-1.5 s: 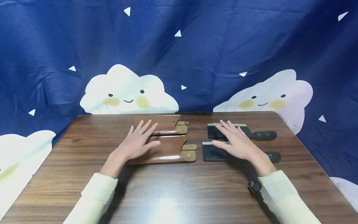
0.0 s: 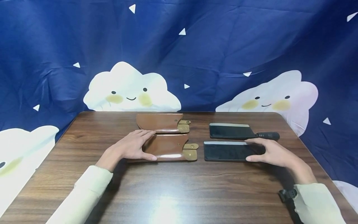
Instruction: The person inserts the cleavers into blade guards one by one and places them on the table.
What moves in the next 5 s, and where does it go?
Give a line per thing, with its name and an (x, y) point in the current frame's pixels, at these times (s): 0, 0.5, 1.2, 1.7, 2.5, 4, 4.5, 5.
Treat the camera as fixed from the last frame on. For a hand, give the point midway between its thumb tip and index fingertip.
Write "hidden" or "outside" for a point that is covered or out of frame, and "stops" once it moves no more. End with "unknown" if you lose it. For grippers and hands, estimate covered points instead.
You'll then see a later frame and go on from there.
rectangular brown leather blade guard: (162, 148) (162, 149) (162, 148) (163, 141) stops
large black cleaver: (230, 152) (230, 152) (231, 152) (230, 151) (228, 148) (216, 140) (213, 139) (206, 139)
right hand: (250, 149) (253, 152) (258, 159) (258, 159) (256, 155) (243, 148) (240, 147) (234, 146)

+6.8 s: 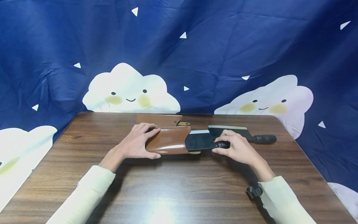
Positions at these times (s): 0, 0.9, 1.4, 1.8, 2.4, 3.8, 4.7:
rectangular brown leather blade guard: (164, 141) (166, 142) (166, 141) (167, 141) (169, 142) (172, 142) (174, 142)
large black cleaver: (196, 142) (194, 143) (193, 143) (193, 143) (195, 145) (200, 148) (201, 148)
left hand: (165, 142) (166, 142) (166, 142) (168, 143) (170, 143) (174, 143) (176, 143)
right hand: (216, 147) (210, 148) (205, 147) (203, 147) (201, 149) stops

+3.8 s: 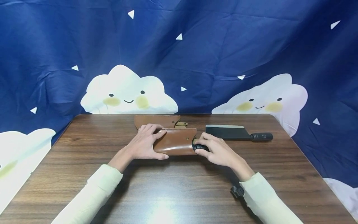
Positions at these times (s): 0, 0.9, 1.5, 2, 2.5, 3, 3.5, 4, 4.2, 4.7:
rectangular brown leather blade guard: (171, 142) (172, 141) (172, 145) (172, 150) (171, 152) hidden hidden hidden (171, 153) (171, 153)
large black cleaver: (197, 147) (199, 147) (200, 150) (200, 154) (200, 156) (201, 156) (200, 157) (201, 156) (203, 158) (203, 158)
left hand: (172, 143) (174, 142) (176, 146) (176, 149) (176, 152) unknown
right hand: (198, 148) (198, 148) (200, 151) (199, 155) (199, 157) (199, 158) (199, 158) (200, 155) (203, 152) (213, 142)

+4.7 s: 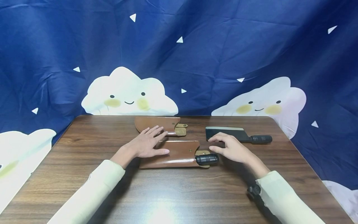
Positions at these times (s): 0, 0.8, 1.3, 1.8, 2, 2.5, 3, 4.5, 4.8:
black cleaver: (230, 133) (230, 133) (230, 133) (230, 133) (230, 133) (230, 133) (226, 134) (226, 128) (225, 125)
left hand: (172, 141) (170, 128) (170, 125) (172, 126) stops
right hand: (213, 144) (227, 139) (234, 137) (239, 135) (242, 135) (250, 136) (253, 138) (254, 134) (254, 131)

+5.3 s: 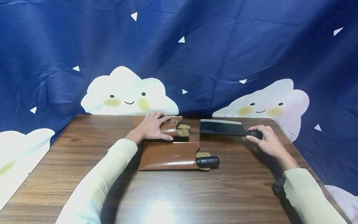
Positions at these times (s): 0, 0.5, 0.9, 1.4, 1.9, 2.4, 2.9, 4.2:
black cleaver: (223, 128) (217, 127) (214, 127) (210, 127) (206, 127) (202, 126) (199, 125) (195, 126)
right hand: (252, 133) (245, 132) (243, 131) (239, 131) (235, 130) (230, 129) (227, 128) (221, 129)

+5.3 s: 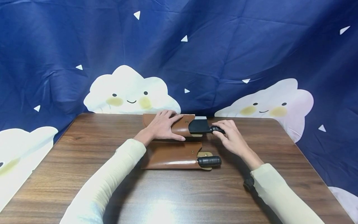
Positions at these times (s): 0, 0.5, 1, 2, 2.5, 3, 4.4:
right hand: (217, 128) (213, 128) (212, 128) (211, 127) (210, 127) (209, 126) (206, 132)

